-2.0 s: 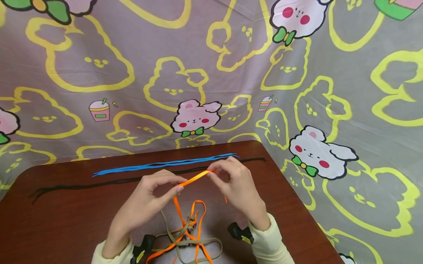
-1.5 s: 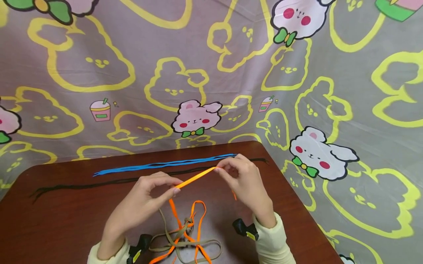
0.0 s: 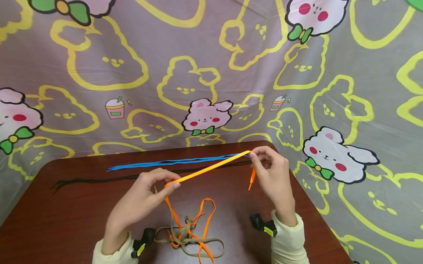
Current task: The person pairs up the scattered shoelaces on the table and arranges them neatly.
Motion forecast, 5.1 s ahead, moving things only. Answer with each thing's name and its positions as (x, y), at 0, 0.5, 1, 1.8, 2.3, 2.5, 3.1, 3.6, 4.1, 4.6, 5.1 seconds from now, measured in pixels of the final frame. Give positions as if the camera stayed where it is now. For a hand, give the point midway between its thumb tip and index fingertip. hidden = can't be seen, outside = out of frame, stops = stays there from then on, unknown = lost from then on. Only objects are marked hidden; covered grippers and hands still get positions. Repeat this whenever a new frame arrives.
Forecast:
orange shoelace: (169, 183) (180, 178) (194, 169) (198, 159) (194, 156) (193, 155) (188, 156) (182, 162) (176, 176) (171, 180) (173, 178)
left hand: (181, 184) (178, 182) (171, 178) (149, 166) (135, 159) (132, 159) (117, 162) (107, 168) (100, 182) (95, 185) (96, 187)
right hand: (250, 156) (260, 151) (268, 149) (274, 147) (272, 146) (271, 146) (267, 148) (257, 153) (248, 164) (245, 170) (248, 169)

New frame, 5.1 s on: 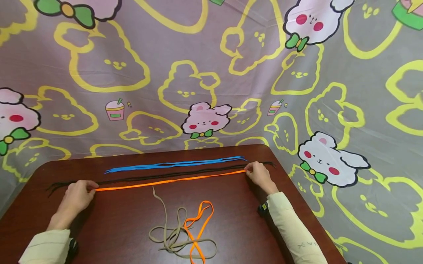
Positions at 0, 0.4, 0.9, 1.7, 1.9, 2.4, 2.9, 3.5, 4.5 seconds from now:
orange shoelace: (173, 180) (174, 182) (176, 183) (179, 183) (179, 183) (184, 183) stops
orange shoelace: (196, 233) (196, 233) (196, 233) (196, 233) (196, 233) (196, 233) (197, 232) (199, 224) (206, 213)
left hand: (94, 189) (94, 195) (95, 195) (99, 198) (104, 195) (151, 199) (180, 193) (183, 190) (188, 195)
right hand: (245, 172) (248, 175) (251, 174) (252, 174) (250, 173) (218, 189) (203, 205) (195, 200) (195, 194)

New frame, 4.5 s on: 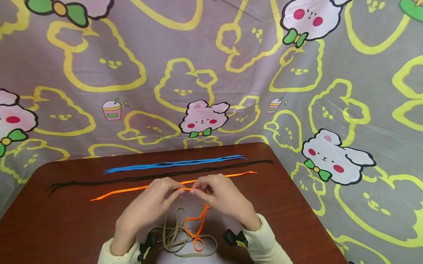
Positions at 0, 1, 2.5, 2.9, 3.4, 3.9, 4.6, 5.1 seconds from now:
orange shoelace: (204, 213) (211, 186) (200, 170) (198, 167) (197, 165) (192, 161) (187, 159) (183, 160)
left hand: (185, 195) (169, 183) (146, 174) (144, 173) (137, 168) (127, 164) (116, 160) (104, 161)
right hand: (191, 193) (206, 189) (233, 171) (239, 166) (244, 162) (248, 159) (251, 158) (254, 157)

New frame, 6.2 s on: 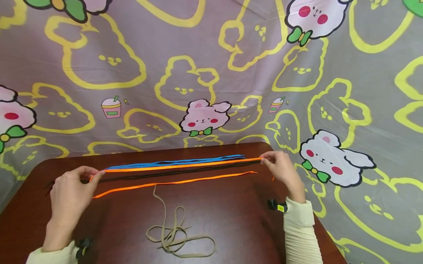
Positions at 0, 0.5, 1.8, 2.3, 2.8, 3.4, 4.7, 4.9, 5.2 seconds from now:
orange shoelace: (182, 166) (174, 175) (173, 181) stops
tan shoelace: (163, 233) (163, 233) (163, 233) (163, 233) (163, 233) (163, 233) (163, 232) (165, 231) (170, 225)
left hand: (97, 172) (87, 183) (90, 196) unknown
right hand: (261, 161) (257, 168) (247, 174) (250, 175) (248, 175) (212, 192) (166, 216) (165, 209) (167, 200)

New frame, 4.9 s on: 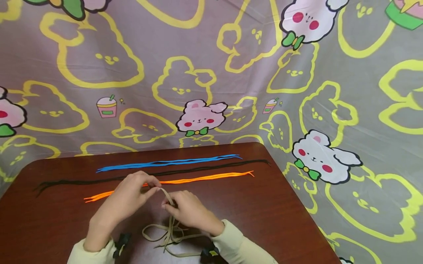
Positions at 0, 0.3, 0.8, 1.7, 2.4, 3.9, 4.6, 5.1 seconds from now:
tan shoelace: (164, 230) (170, 224) (189, 196) (198, 181) (175, 174) (159, 164) (160, 164) (164, 164)
left hand: (160, 191) (154, 181) (144, 175) (119, 168) (96, 165) (47, 167) (44, 168) (51, 172)
right hand: (163, 209) (166, 199) (182, 190) (206, 186) (222, 180) (254, 160) (261, 158) (263, 157)

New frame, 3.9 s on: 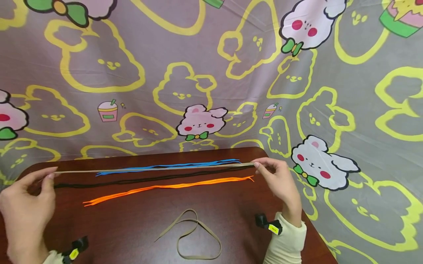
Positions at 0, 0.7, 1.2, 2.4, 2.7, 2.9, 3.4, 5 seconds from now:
tan shoelace: (159, 168) (160, 169) (164, 168) (171, 185) (171, 192) (173, 194) (172, 196) (175, 199)
left hand: (47, 170) (44, 171) (51, 176) (76, 198) (80, 203) (83, 204) (85, 208) unknown
right hand: (254, 165) (261, 162) (263, 162) (259, 176) (257, 181) (256, 184) (255, 187) (248, 181)

